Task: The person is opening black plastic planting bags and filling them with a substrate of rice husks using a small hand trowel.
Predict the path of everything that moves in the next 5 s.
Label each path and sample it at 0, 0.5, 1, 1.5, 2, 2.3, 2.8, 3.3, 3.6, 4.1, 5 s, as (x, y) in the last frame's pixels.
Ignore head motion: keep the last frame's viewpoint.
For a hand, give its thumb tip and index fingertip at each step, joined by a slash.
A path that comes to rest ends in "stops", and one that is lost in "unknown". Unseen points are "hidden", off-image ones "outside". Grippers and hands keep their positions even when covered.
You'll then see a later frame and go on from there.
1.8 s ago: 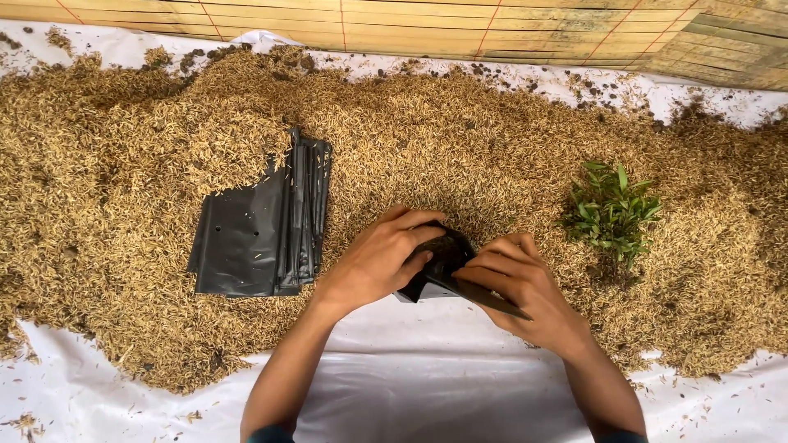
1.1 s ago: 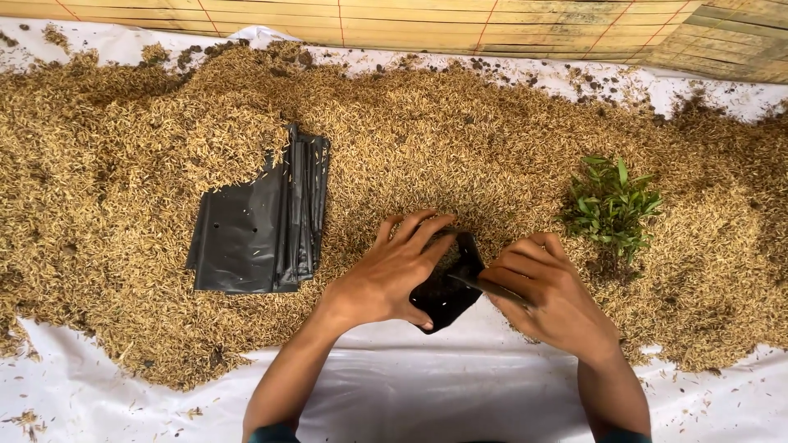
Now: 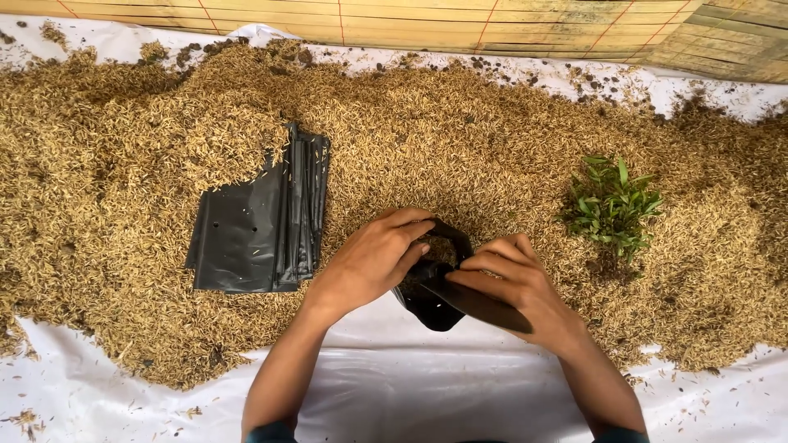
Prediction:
open black planting bag: (432, 274) (429, 270) (427, 267) (430, 269) (432, 270) (433, 262) (429, 258) (426, 258) (423, 258) stops
dark hand trowel: (475, 299) (470, 285) (479, 279) (471, 285) (487, 285) (481, 307) (460, 329) (454, 323) (457, 315) (466, 305) (507, 64)
left hand: (420, 248)/(431, 227) (417, 232)/(432, 216) (409, 225)/(432, 216) (414, 219)/(426, 210) (417, 248)/(426, 235) (396, 300)/(404, 296) (399, 288)/(400, 284) (407, 250)/(406, 229) (405, 249)/(405, 226) (403, 245)/(403, 223) (408, 232)/(410, 208)
right hand: (456, 292)/(448, 282) (455, 282)/(449, 268) (469, 279)/(468, 266) (459, 283)/(458, 269) (479, 282)/(477, 278) (466, 307)/(468, 297) (446, 322)/(444, 307) (440, 312)/(436, 301) (441, 297)/(435, 288) (449, 294)/(447, 284) (500, 124)/(492, 123)

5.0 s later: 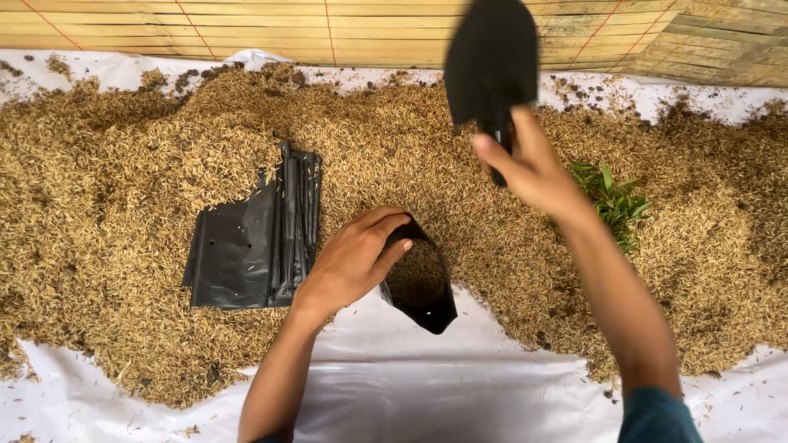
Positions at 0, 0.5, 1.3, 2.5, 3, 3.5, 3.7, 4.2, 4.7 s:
open black planting bag: (417, 273) (418, 272) (420, 272) (422, 273) (417, 274) (419, 269) (428, 247) (428, 245) (431, 262)
dark hand trowel: (492, 81) (486, 75) (497, 91) (532, 135) (541, 147) (546, 144) (566, 144) (491, 216) (468, 221)
left hand: (403, 244)/(406, 220) (403, 243)/(403, 220) (405, 243)/(403, 220) (409, 247)/(409, 217) (393, 292)/(369, 218) (409, 307)/(375, 241) (415, 295)/(379, 234) (417, 288)/(382, 232) (415, 305)/(385, 233)
right hand: (488, 138)/(482, 137) (514, 97)/(504, 70) (527, 100)/(512, 86) (561, 131)/(555, 118) (560, 142)/(561, 127) (575, 142)/(580, 134) (591, 144)/(598, 140) (519, 209)/(522, 192) (514, 216)/(520, 201)

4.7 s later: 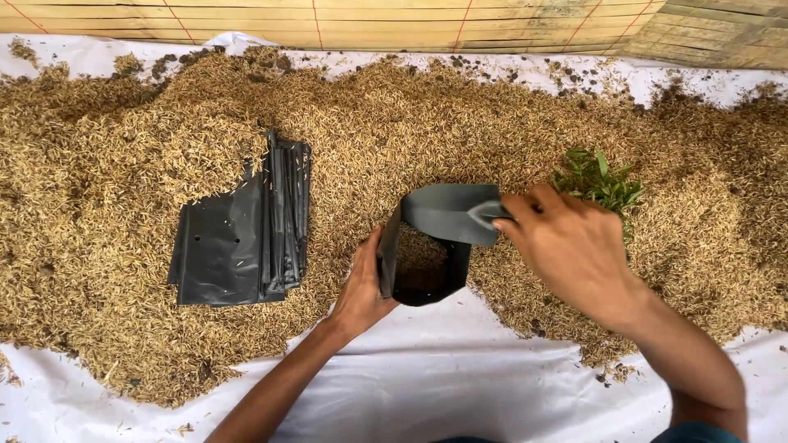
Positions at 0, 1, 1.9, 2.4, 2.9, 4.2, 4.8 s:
dark hand trowel: (463, 213) (528, 214) (516, 180) (443, 223) (566, 147) (503, 170) (466, 200)
right hand: (510, 207)/(516, 191) (556, 234)/(567, 205) (553, 176)/(548, 152) (478, 207)/(472, 179) (607, 136)/(611, 131) (537, 158)/(529, 155) (508, 201)/(505, 184)

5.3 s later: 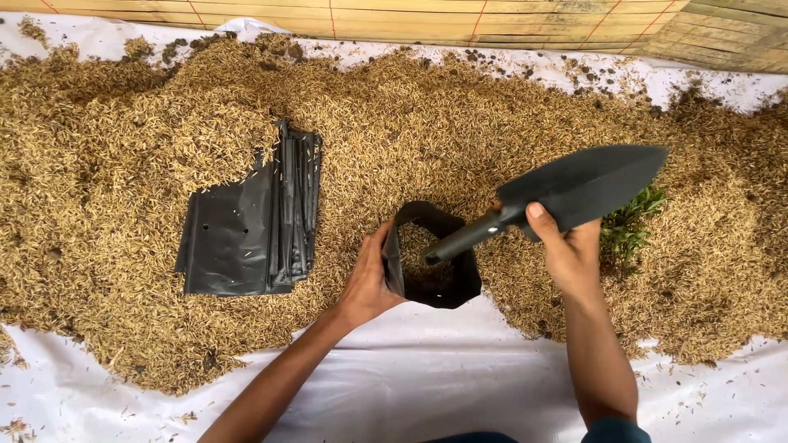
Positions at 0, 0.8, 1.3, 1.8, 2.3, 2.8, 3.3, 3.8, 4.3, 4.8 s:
open black planting bag: (431, 256) (429, 258) (428, 259) (430, 259) (429, 260) (423, 254) (419, 257) (428, 261) (435, 234) (423, 233)
dark hand trowel: (557, 197) (508, 238) (486, 257) (501, 270) (491, 253) (469, 272) (469, 286) (492, 271) (513, 255) (483, 266)
left hand: (425, 295)/(392, 217) (426, 297)/(394, 213) (423, 291)/(394, 213) (426, 298)/(393, 212) (425, 292)/(397, 212) (422, 295)/(392, 210) (425, 296)/(389, 212) (429, 291)/(387, 223) (430, 263)/(396, 190) (435, 291)/(382, 199)
right hand: (526, 202)/(522, 191) (489, 240)/(491, 241) (470, 252)/(470, 254) (492, 268)/(495, 268) (483, 257)/(482, 254) (459, 274)/(454, 255) (452, 285)/(447, 275) (481, 272)/(481, 270) (492, 255)/(489, 251) (465, 268)/(463, 261)

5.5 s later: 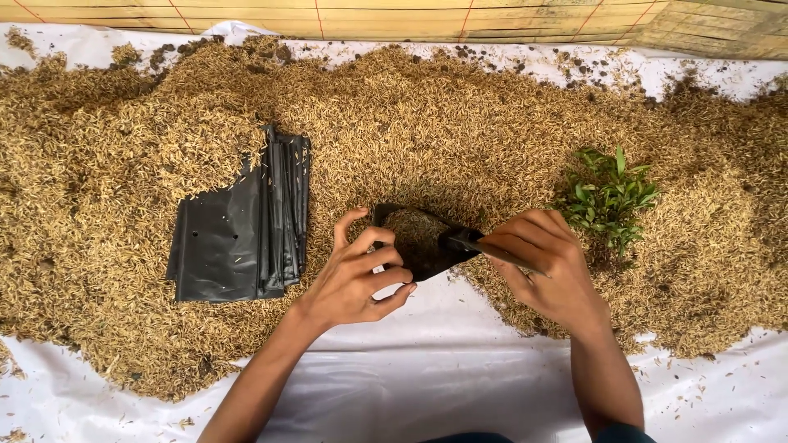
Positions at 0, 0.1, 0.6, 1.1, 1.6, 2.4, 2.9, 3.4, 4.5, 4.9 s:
dark hand trowel: (492, 252) (490, 252) (488, 249) (474, 250) (472, 257) (462, 261) (482, 260) (470, 261) (537, 223) (537, 209)
left hand: (414, 289)/(407, 286) (415, 288)/(405, 284) (415, 238)/(406, 203) (400, 254)/(418, 195) (414, 226)/(424, 195) (404, 213)/(427, 193) (409, 212)/(426, 194) (410, 206)/(425, 191) (404, 275)/(370, 211) (401, 274)/(370, 213)
right hand: (486, 249)/(484, 250) (483, 249)/(479, 250) (476, 242)/(471, 239) (462, 243)/(456, 236) (454, 251)/(451, 248) (448, 257)/(442, 250) (461, 252)/(461, 255) (446, 252)/(444, 247) (576, 255)/(593, 228) (578, 226)/(579, 211)

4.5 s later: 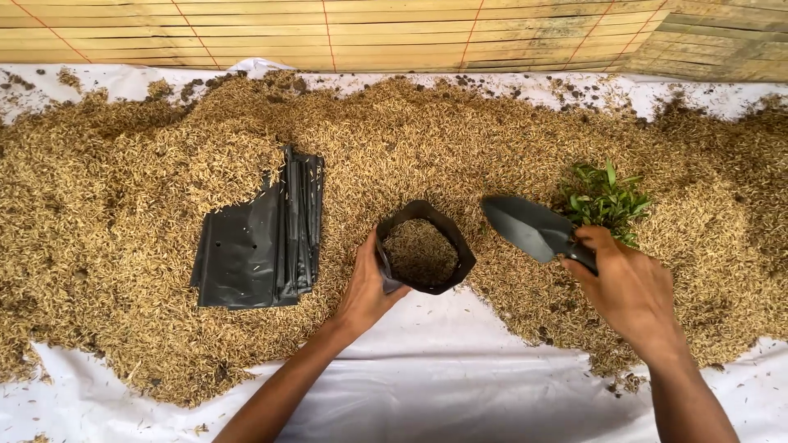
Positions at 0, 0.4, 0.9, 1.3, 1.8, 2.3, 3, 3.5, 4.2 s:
dark hand trowel: (537, 233) (536, 218) (499, 189) (494, 182) (493, 180) (501, 186) (513, 170) (536, 130) (502, 158)
right hand: (576, 262)/(590, 235) (575, 233)/(575, 220) (524, 204)/(525, 186) (513, 197)/(518, 181) (515, 189)/(513, 178) (537, 195)/(530, 174) (552, 175)/(552, 148) (562, 132)/(566, 112) (526, 159)/(522, 146)

